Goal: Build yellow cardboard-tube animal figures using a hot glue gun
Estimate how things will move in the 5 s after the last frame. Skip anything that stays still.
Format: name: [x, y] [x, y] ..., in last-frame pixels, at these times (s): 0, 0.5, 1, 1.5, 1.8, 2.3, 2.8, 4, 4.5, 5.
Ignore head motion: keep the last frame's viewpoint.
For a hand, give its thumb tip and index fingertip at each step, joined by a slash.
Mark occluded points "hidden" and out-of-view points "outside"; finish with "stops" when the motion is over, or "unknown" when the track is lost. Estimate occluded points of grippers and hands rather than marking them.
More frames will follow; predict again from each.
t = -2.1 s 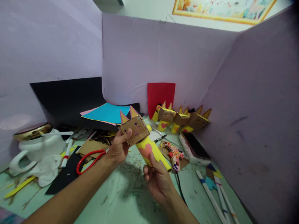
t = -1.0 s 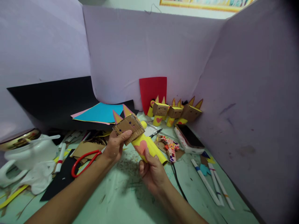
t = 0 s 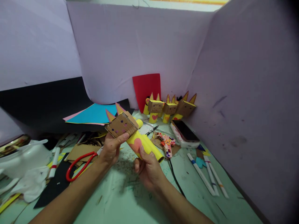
cardboard animal figure with yellow tube body: [127, 131] [126, 131] [127, 132] [127, 132] [127, 132] [127, 132] [141, 125] [143, 144] [158, 104] [134, 100]
left hand: [129, 133]/[125, 121] [128, 132]/[124, 120] [128, 133]/[125, 119] [129, 133]/[125, 119] [128, 134]/[124, 119] [129, 134]/[124, 119] [148, 155]/[148, 142] [145, 166]/[147, 155] [142, 160]/[140, 143] unknown
right hand: [141, 144]/[137, 146] [142, 144]/[134, 149] [141, 144]/[133, 147] [141, 144]/[133, 148] [140, 144]/[133, 149] [141, 145]/[134, 149] [149, 139]/[144, 144] [137, 149]/[146, 135] [158, 100]/[164, 94] [130, 99]/[134, 94]

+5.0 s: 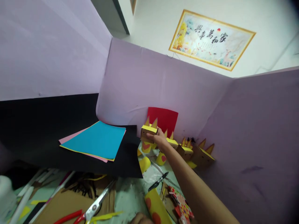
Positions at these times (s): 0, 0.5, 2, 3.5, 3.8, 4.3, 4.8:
cardboard animal figure with yellow tube body: [149, 135] [162, 138] outside [180, 218] [178, 215] [180, 217] [180, 218]
long yellow tube with pink spots: [157, 209] [157, 209] [128, 192] [126, 187] [123, 184] stops
right hand: [145, 133]/[151, 128] [164, 136]/[166, 130] outside/[200, 214] outside/[193, 192] outside/[193, 192] outside/[195, 192] outside/[195, 194]

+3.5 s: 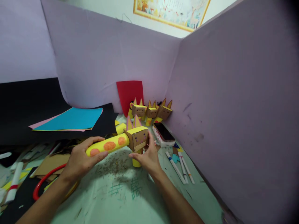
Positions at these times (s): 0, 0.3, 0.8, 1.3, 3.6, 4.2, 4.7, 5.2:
cardboard animal figure with yellow tube body: [137, 142] [136, 142] [137, 142] [137, 142] hidden [143, 147] stops
long yellow tube with pink spots: [108, 146] [107, 144] [107, 145] [107, 145] [114, 151] [111, 147] [113, 149] [114, 148]
left hand: [108, 150]/[104, 141] [107, 147]/[103, 141] [107, 147]/[104, 142] [108, 148]/[104, 142] [104, 158]/[104, 146] [98, 149]/[101, 143] [103, 146]/[104, 143] [104, 158]/[103, 135]

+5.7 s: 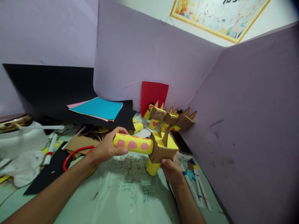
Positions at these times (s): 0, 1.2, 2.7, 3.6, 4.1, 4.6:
cardboard animal figure with yellow tube body: hidden [158, 153] [173, 145] [177, 145] [166, 149] [156, 153]
long yellow tube with pink spots: [133, 144] [149, 129] [139, 152] [142, 156] stops
short plain yellow tube: [138, 127] [138, 127] [138, 127] [154, 127] [145, 150] [131, 160]
left hand: [130, 151]/[126, 135] [142, 129]/[132, 113] [137, 137]/[135, 136] [156, 126]/[151, 117] [142, 156]/[140, 144] [133, 170]/[137, 154]

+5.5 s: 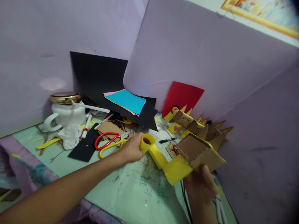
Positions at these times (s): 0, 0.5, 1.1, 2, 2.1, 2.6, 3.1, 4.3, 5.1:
cardboard animal figure with yellow tube body: [193, 157] [203, 157] [219, 158] [184, 135] [180, 126] [196, 159] hidden [170, 133] [170, 133]
long yellow tube with pink spots: [158, 156] [158, 156] [158, 156] [158, 156] [158, 156] [158, 156] [165, 155] [190, 155] [164, 155]
short plain yellow tube: [152, 149] [150, 144] [149, 138] stops
colorful patterned hot glue gun: [175, 149] [175, 149] [175, 149] [175, 149] [175, 149] [175, 149] [175, 149] [175, 149] [183, 156]
right hand: [201, 163]/[199, 150] [209, 161]/[205, 149] [231, 169]/[211, 153] [195, 165]/[193, 164] [195, 164]/[193, 162] [189, 168]/[185, 156] unknown

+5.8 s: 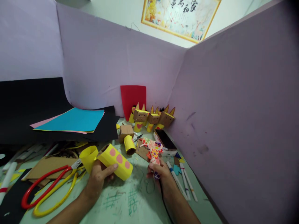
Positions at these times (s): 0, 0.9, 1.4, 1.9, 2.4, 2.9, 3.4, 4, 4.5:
long yellow tube with pink spots: [116, 162] [118, 165] [111, 154] [118, 158] [134, 162] [125, 178] [116, 161] [113, 161] [114, 162]
colorful patterned hot glue gun: [154, 150] [152, 159] [151, 165] [157, 165] [160, 153] [143, 152] [148, 162] [142, 173] [143, 174]
left hand: [118, 163]/[115, 161] [120, 164]/[119, 162] [111, 153]/[109, 151] [113, 152]/[114, 155] [131, 171]/[125, 178] [123, 190]/[131, 170] [117, 165]/[118, 154] [113, 162]/[115, 153] [112, 163]/[115, 154]
right hand: [149, 164]/[148, 159] [139, 168]/[141, 166] [144, 178]/[139, 171] [146, 178]/[145, 168] [148, 163]/[151, 156] [136, 169]/[136, 155] [143, 177]/[139, 171] [138, 190]/[137, 191] [138, 192]/[139, 192]

